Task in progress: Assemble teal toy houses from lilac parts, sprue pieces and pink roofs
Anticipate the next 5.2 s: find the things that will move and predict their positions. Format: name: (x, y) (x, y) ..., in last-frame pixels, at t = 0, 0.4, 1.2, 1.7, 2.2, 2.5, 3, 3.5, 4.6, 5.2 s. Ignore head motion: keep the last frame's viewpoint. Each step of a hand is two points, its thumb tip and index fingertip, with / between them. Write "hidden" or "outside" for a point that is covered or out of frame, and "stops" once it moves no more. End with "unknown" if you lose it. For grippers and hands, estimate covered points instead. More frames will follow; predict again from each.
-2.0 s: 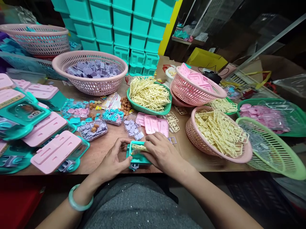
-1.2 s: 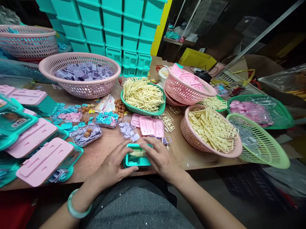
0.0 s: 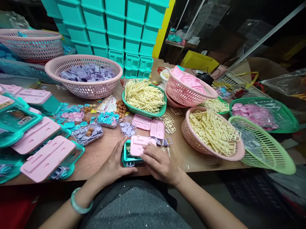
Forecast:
teal toy house body: (132, 155) (130, 156) (127, 162) (126, 162) (127, 166) (127, 165) (125, 168) (126, 164) (122, 161) (128, 163)
pink toy roof: (142, 146) (139, 149) (130, 153) (135, 153) hidden hidden hidden hidden hidden hidden
left hand: (134, 167)/(128, 136) (136, 170)/(128, 136) (128, 153)/(129, 138) (119, 186)/(114, 143) (126, 187)/(117, 145) (127, 188)/(117, 146) (125, 194)/(116, 148) (129, 190)/(118, 146) (117, 175)/(116, 147) (131, 175)/(130, 147)
right hand: (147, 160)/(138, 156) (137, 159)/(135, 148) (131, 171)/(125, 142) (136, 172)/(139, 137) (120, 189)/(114, 149) (117, 186)/(115, 151) (117, 193)/(113, 151) (120, 187)/(114, 145) (129, 180)/(129, 139) (130, 180)/(128, 145)

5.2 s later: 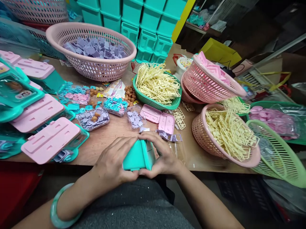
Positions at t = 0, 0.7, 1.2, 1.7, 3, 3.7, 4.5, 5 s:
teal toy house body: (138, 156) (150, 147) (150, 146) (137, 156) (136, 159) (72, 155) (39, 137) (39, 137)
pink toy roof: hidden (140, 154) (138, 151) (139, 146) (138, 144) (68, 135) (14, 120) (14, 120)
left hand: (138, 167)/(141, 139) (151, 161)/(146, 134) (150, 164)/(139, 132) (139, 149)/(139, 129) (136, 152)/(132, 133) (88, 190)/outside unknown
right hand: (139, 174)/(140, 137) (169, 134)/(152, 130) (173, 131)/(151, 131) (161, 130)/(148, 131) (157, 139)/(143, 132) (82, 112)/(76, 103) (45, 145)/(56, 109) (168, 141)/(174, 129)

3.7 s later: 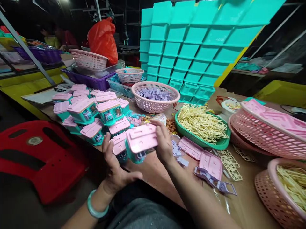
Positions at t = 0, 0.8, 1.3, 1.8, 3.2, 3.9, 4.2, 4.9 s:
teal toy house body: (141, 150) (125, 135) stops
pink toy roof: (142, 137) (124, 124) stops
teal toy house body: hidden hidden hidden outside (185, 150) (194, 156) (203, 164) (204, 165)
small lilac piece: hidden hidden hidden hidden hidden (185, 170) (191, 174) (191, 173)
right hand: (156, 127)/(150, 122) (131, 139)/(141, 123) (215, 181)/(223, 169) (205, 112)/(200, 108) (180, 144)/(176, 145) (188, 169)/(189, 175) (193, 175)/(192, 183) (193, 174)/(192, 182)

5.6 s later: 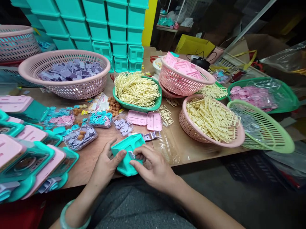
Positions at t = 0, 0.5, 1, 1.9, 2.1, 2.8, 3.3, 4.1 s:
teal toy house body: (128, 154) (134, 155) (125, 154) (74, 150) (75, 155) (111, 167) (151, 156) (170, 150)
small lilac piece: (131, 155) (129, 159) (116, 161) (96, 161) (96, 161) (115, 167) (130, 160) (140, 157)
brown toy animal figure: hidden hidden hidden hidden hidden (126, 151) (146, 154) (154, 154)
left hand: (126, 147)/(118, 138) (121, 151)/(115, 142) (110, 148)/(115, 147) (87, 151)/(94, 150) (86, 152)/(93, 155) (108, 157)/(110, 153) (124, 148)/(127, 141) (138, 145)/(137, 141)
right hand: (130, 160)/(132, 159) (135, 158)/(134, 156) (146, 133)/(141, 130) (119, 117)/(116, 118) (124, 116)/(121, 116) (132, 166)/(122, 163) (162, 139)/(155, 135) (175, 133)/(171, 129)

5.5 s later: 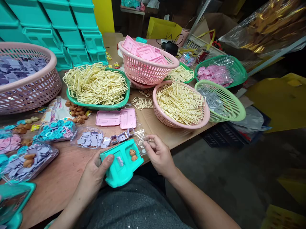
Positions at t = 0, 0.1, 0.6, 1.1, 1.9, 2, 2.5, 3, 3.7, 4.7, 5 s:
teal toy house body: (121, 163) (122, 163) (121, 163) (121, 163) (119, 164) (117, 169) (64, 198) (70, 187) (82, 178) (85, 180) (85, 180)
small lilac piece: (120, 161) (120, 161) (120, 162) (120, 161) (118, 164) (114, 170) (49, 208) (60, 192) (73, 180) hidden hidden
brown toy animal figure: (133, 155) (134, 155) (133, 155) (133, 155) (130, 155) (127, 158) (76, 178) (84, 169) (93, 165) (99, 164) (101, 164)
clear plastic window: (142, 146) (142, 145) (141, 146) (140, 147) (131, 158) (128, 162) (76, 182) (84, 172) (93, 167) hidden hidden
lilac door part: (114, 139) (114, 139) (114, 139) (114, 139) (114, 139) (114, 139) (114, 139) (116, 141) (124, 167) (93, 178) (99, 179)
left hand: (114, 153)/(114, 147) (114, 153)/(114, 147) (113, 152)/(114, 148) (115, 152)/(114, 150) (113, 157)/(114, 149) (106, 162)/(110, 152) (17, 207)/(54, 181) (41, 185)/(63, 169) (59, 173)/(78, 163) (75, 177)/(82, 171) (79, 179)/(84, 170)
right hand: (144, 143)/(144, 142) (144, 143)/(144, 142) (143, 145)/(143, 144) (142, 146)/(140, 143) (127, 156)/(124, 146) (123, 161)/(122, 148) (77, 181)/(77, 163) (114, 145)/(109, 139) (125, 168)/(117, 165) (81, 190)/(84, 185) (92, 195)/(92, 179)

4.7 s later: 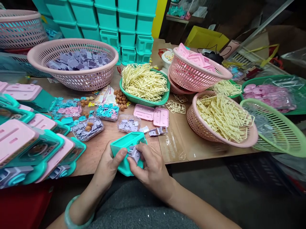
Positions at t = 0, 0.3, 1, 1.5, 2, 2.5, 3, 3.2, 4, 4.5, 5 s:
teal toy house body: (128, 153) (130, 153) (130, 152) (130, 152) (133, 151) (134, 152) (134, 152) (133, 151) (131, 145) (129, 146) (130, 148)
lilac door part: (134, 154) (138, 157) (136, 156) (136, 158) (132, 167) (131, 168) (131, 168) (131, 168) (132, 160) (138, 158) (143, 154)
left hand: (124, 147)/(124, 145) (130, 149)/(126, 146) (128, 149)/(124, 146) (133, 155)/(122, 144) (131, 173)/(120, 137) (130, 171)/(120, 139) (127, 168)/(120, 141) (128, 170)/(120, 138) (127, 164)/(119, 137) (134, 172)/(121, 130) (135, 165)/(129, 135)
right hand: (131, 158)/(133, 155) (137, 165)/(138, 153) (136, 168)/(138, 151) (139, 167)/(138, 152) (132, 171)/(139, 137) (132, 170)/(134, 150) (134, 167)/(135, 148) (133, 167)/(134, 147) (134, 163)/(140, 141) (136, 160)/(136, 153) (140, 160)/(140, 151)

